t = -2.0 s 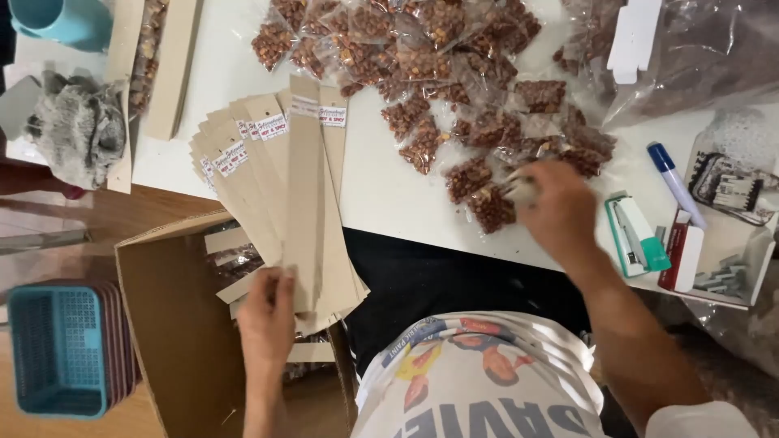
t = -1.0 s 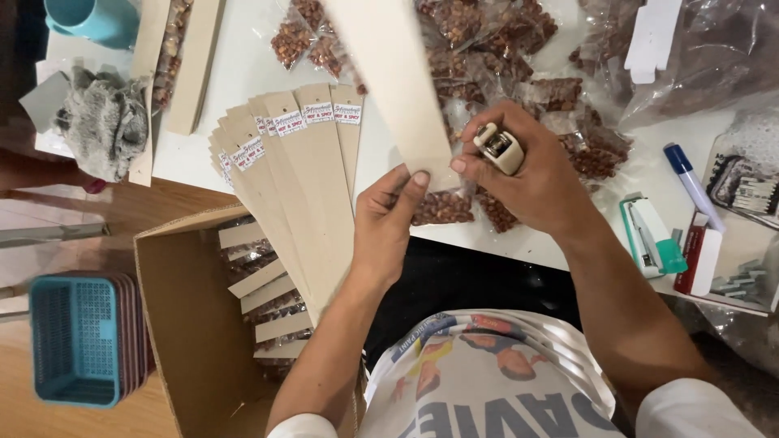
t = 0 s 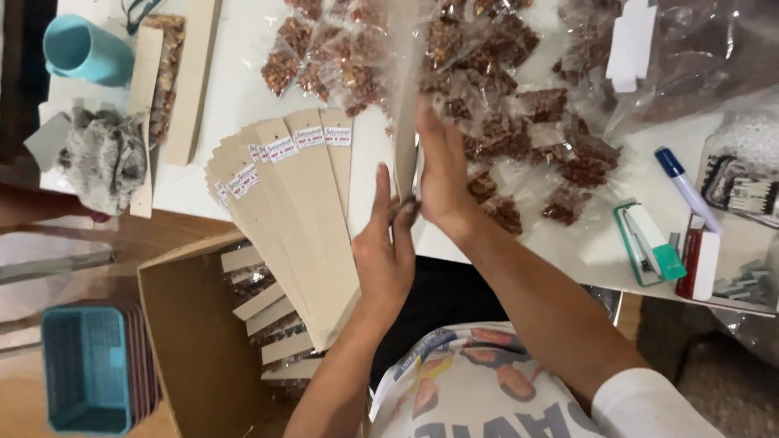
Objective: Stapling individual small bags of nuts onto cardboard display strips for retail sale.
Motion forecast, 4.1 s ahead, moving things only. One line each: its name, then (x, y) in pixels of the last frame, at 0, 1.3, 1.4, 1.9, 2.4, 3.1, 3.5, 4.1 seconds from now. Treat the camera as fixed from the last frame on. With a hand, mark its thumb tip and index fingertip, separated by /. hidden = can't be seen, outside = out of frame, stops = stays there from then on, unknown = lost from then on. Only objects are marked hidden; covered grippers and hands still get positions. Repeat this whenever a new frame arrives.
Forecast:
beige stapler: (416, 164) (442, 149) (445, 135) (475, 152) (551, 107) (460, 154) (442, 147) (501, 111)
labelled cardboard display strip: (404, 79) (375, 65) (378, 63) (411, 71) (356, 74) (392, 68) (411, 67) (369, 89)
small clear bag of nuts: (410, 204) (421, 203) (421, 198) (438, 216) (418, 207) (437, 220) (435, 214) (436, 226)
left hand: (401, 209)/(381, 170) (405, 174)/(418, 179) (399, 174)/(414, 187) (418, 200)/(431, 201) (389, 187)/(387, 176) (416, 179)/(432, 180) (421, 187)/(440, 204) (401, 173)/(394, 172)
right hand: (418, 111)/(386, 118) (420, 168)/(431, 149) (418, 151)/(431, 141) (445, 146)/(470, 138) (538, 128)/(569, 95) (436, 161)/(450, 150) (449, 74)/(418, 115) (494, 120)/(494, 97)

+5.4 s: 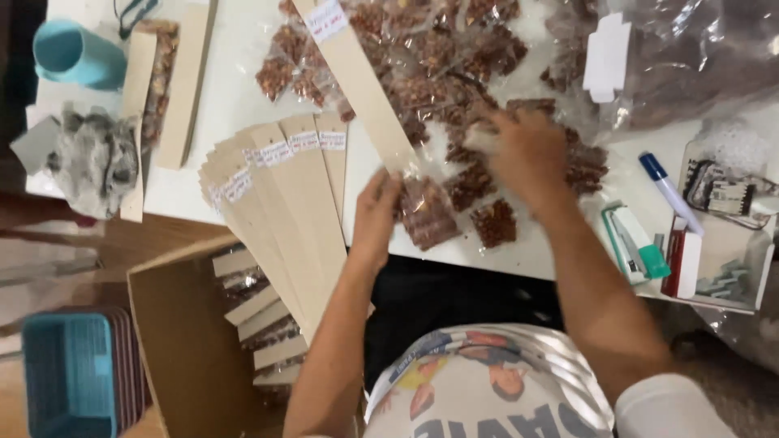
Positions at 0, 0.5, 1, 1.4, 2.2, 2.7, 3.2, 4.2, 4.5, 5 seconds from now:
beige stapler: (483, 137) (444, 132) (444, 139) (412, 121) (398, 130) (460, 86) (398, 91) (397, 116) (383, 114) (348, 109)
labelled cardboard display strip: (366, 97) (397, 98) (421, 104) (353, 115) (385, 113) (349, 128) (358, 129) (345, 153) stops
small clear bag of nuts: (433, 234) (435, 236) (432, 236) (426, 244) (420, 241) (439, 245) (432, 251) (438, 259) (430, 259) (425, 263)
small clear bag of nuts: (428, 218) (432, 223) (425, 227) (420, 230) (426, 231) (429, 232) (425, 238) (427, 246) (421, 245) hidden
small clear bag of nuts: hidden (437, 192) (432, 190) (404, 190) (413, 202) (412, 205) (410, 212) (410, 221) (406, 221) hidden
small clear bag of nuts: hidden hidden hidden hidden hidden hidden hidden hidden (397, 123) (371, 178)
left hand: (401, 165)/(388, 162) (378, 157)/(401, 158) (416, 177)/(409, 207) (375, 171)/(375, 161) (389, 171)/(406, 173) (359, 164)/(355, 155) (365, 159)/(373, 188) (332, 164)/(332, 162) (333, 162)/(343, 153) (346, 166)/(365, 159)
right hand: (491, 158)/(492, 123) (428, 145)/(438, 140) (449, 82)/(416, 92) (426, 112)/(421, 92) (399, 68)/(374, 103) (448, 88)/(455, 80) (366, 101)/(375, 105) (415, 117)/(416, 108) (407, 139)/(391, 120) (320, 68)/(312, 102)

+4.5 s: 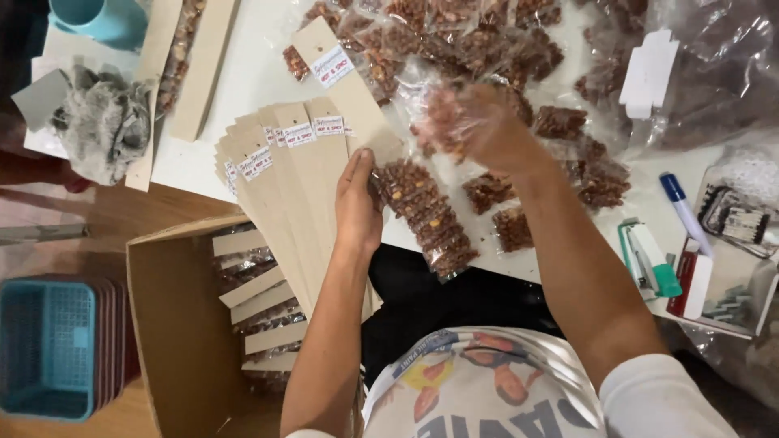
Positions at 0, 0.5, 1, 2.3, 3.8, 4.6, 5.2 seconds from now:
beige stapler: (423, 110) (400, 101) (392, 79) outside (471, 87) (484, 165) outside
labelled cardboard display strip: (380, 137) (385, 141) (368, 162) (409, 141) (451, 152) (177, 286) hidden
small clear bag of nuts: (454, 262) (455, 265) (463, 258) (471, 269) (473, 270) hidden hidden
small clear bag of nuts: (438, 122) (411, 174) (382, 174) hidden hidden hidden hidden
left hand: (369, 153)/(377, 145) (387, 158)/(403, 154) (350, 162)/(341, 158) (386, 121)/(377, 116) (438, 148)/(448, 154) (199, 328)/(181, 314) (248, 278)/(242, 261)
right hand: (446, 138)/(432, 118) (384, 56)/(361, 90) (392, 78)/(394, 65) outside (500, 23)/(454, 62) (477, 170)/(482, 149) outside

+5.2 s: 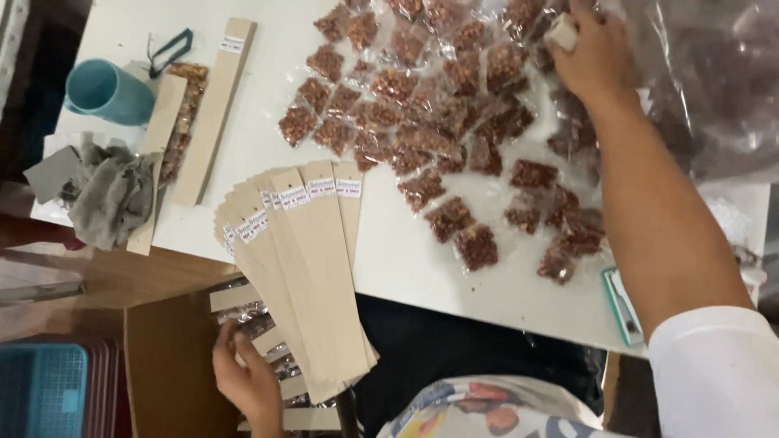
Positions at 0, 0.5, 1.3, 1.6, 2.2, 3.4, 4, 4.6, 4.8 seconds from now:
beige stapler: (561, 34) (478, 113) (496, 253) (455, 242) (441, 177) (434, 184) (425, 193) (432, 207) (436, 184)
labelled cardboard display strip: (319, 286) (319, 286) (328, 170) (387, 155) (384, 157) (371, 133) (370, 166) (365, 147) (372, 148)
small clear bag of nuts: (475, 246) (475, 246) (428, 300) (412, 263) (408, 248) (414, 248) (413, 261) (419, 267) (421, 269)
small clear bag of nuts: hidden hidden hidden hidden hidden (423, 235) (413, 252) hidden hidden
left hand: (243, 337)/(237, 320) (360, 335)/(318, 321) (363, 264)/(367, 265) (377, 247)/(408, 242) (394, 236)/(392, 244) (395, 216)/(410, 229) (392, 243)/(398, 235) (382, 222)/(407, 214) (395, 227)/(415, 236)
right hand: (540, 50)/(560, 10) (474, 124)/(470, 90) (457, 270)/(459, 260) (431, 255)/(444, 244) (428, 175)/(412, 184) (412, 200)/(427, 187) (400, 216)/(419, 180) (409, 217)/(424, 212) (407, 190)/(413, 192)

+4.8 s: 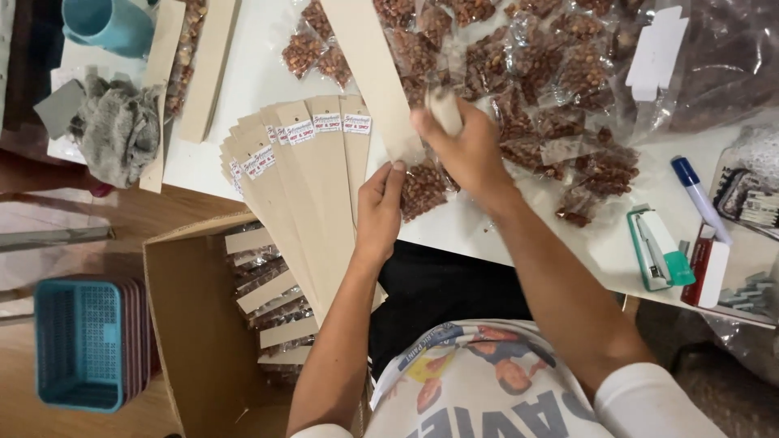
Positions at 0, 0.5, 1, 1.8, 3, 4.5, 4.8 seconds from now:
beige stapler: (443, 112) (472, 151) (449, 134) (485, 85) (474, 98) (414, 204) (439, 146)
labelled cardboard display strip: (371, 67) (366, 84) (397, 78) (361, 85) (368, 108) (376, 104) (380, 104)
small clear bag of nuts: (429, 213) (435, 218) (439, 215) (433, 219) (443, 233) stops
small clear bag of nuts: hidden hidden (431, 187) (417, 179) (426, 202) hidden hidden
small clear bag of nuts: hidden hidden hidden hidden hidden (390, 156) (404, 167)
left hand: (399, 162)/(420, 173) (407, 176)/(410, 166) (400, 153)/(408, 158) (390, 158)/(382, 154) (388, 154)/(379, 150) (355, 139)/(383, 136) (381, 142)/(395, 167)
right hand: (411, 117)/(418, 123) (466, 154)/(488, 120) (431, 150)/(444, 137) (469, 93)/(481, 75) (463, 106)/(471, 90) (401, 171)/(409, 174) (407, 142)/(420, 140)

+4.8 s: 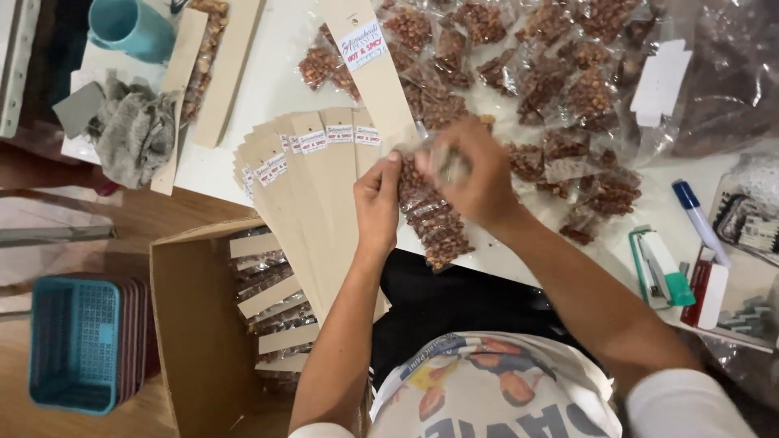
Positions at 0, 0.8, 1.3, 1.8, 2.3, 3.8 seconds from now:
beige stapler: (452, 164) (540, 68) (457, 86) (437, 122) (419, 200) (568, 88)
labelled cardboard display strip: (396, 122) (401, 135) (415, 134) (430, 150) (392, 133) (433, 148)
small clear bag of nuts: (448, 251) (470, 258) (471, 261) (479, 253) (473, 263) (487, 277)
small clear bag of nuts: hidden (493, 82) (432, 176) (441, 181) hidden hidden
left hand: (394, 158)/(407, 182) (401, 158)/(390, 150) (402, 147)/(399, 186) (419, 169)/(428, 159) (369, 149)/(383, 140) (414, 136)/(403, 122)
right hand: (421, 160)/(434, 158) (509, 84)/(513, 73) (429, 96)/(434, 94) (427, 67)/(435, 107) (406, 160)/(413, 155) (515, 99)/(520, 116)

